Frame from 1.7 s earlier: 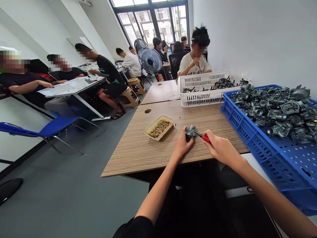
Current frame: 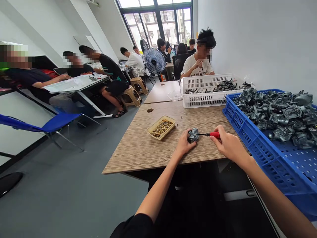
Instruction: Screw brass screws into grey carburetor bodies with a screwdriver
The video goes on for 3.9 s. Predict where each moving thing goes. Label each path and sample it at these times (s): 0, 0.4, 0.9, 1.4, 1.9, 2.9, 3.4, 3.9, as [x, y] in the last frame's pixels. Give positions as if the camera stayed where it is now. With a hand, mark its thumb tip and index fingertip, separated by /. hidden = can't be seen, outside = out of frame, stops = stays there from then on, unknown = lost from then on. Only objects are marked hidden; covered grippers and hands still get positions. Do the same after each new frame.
right hand: [212, 136]/[215, 134] [212, 137]/[215, 136] [211, 137]/[216, 136] [212, 138]/[215, 136] [213, 139]/[214, 137] [212, 139]/[213, 137] [210, 140]/[210, 137] [209, 140]/[210, 138]

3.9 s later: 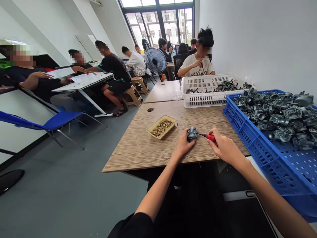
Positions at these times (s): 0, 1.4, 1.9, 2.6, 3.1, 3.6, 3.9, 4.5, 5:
red-handled screwdriver: [209, 137] [208, 137] [207, 138] [219, 127] [220, 130] stops
left hand: [194, 139]/[192, 129] [194, 139]/[192, 129] [193, 139]/[191, 129] [202, 137]/[195, 129] [202, 141]/[198, 127] [200, 141]/[199, 128] stops
right hand: [209, 140]/[209, 137] [209, 141]/[208, 138] [207, 142]/[207, 139] [217, 129]/[220, 127] [219, 127]/[221, 129] stops

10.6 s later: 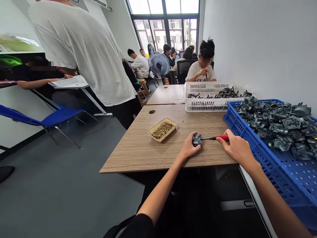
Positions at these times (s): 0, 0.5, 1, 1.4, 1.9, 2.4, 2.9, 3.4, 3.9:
red-handled screwdriver: [218, 138] [218, 138] [217, 139] [216, 139] [217, 138] [218, 138] [218, 137] [226, 130] [216, 137]
right hand: [220, 137]/[225, 139] [219, 138]/[222, 137] [219, 141]/[219, 137] [218, 140]/[219, 137] [219, 138]/[223, 139] [218, 138]/[223, 139] [218, 138]/[222, 138] [226, 132]/[225, 129] [215, 142]/[214, 136]

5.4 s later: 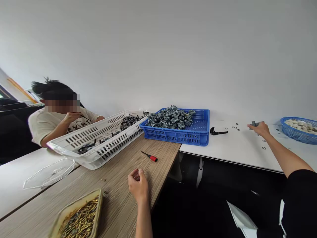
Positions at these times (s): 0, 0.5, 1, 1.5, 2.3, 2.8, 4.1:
grey carburetor body: [255, 124] [252, 128] [249, 131] hidden hidden hidden hidden
grey carburetor body: hidden hidden hidden hidden [177, 117] [143, 157] [142, 169]
left hand: [141, 169]/[139, 170] [144, 167]/[142, 169] [146, 165]/[142, 166] [143, 166]/[142, 167] [144, 166]/[142, 166] [126, 175]/[129, 172] [100, 189]/[98, 186]

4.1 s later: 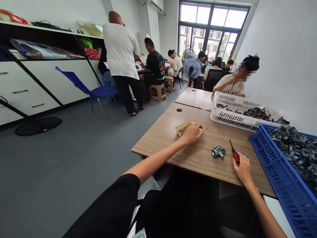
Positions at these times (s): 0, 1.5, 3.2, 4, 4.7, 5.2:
left hand: [202, 132]/[203, 129] [187, 131]/[188, 131] [194, 126]/[193, 126] [195, 128]/[193, 129] stops

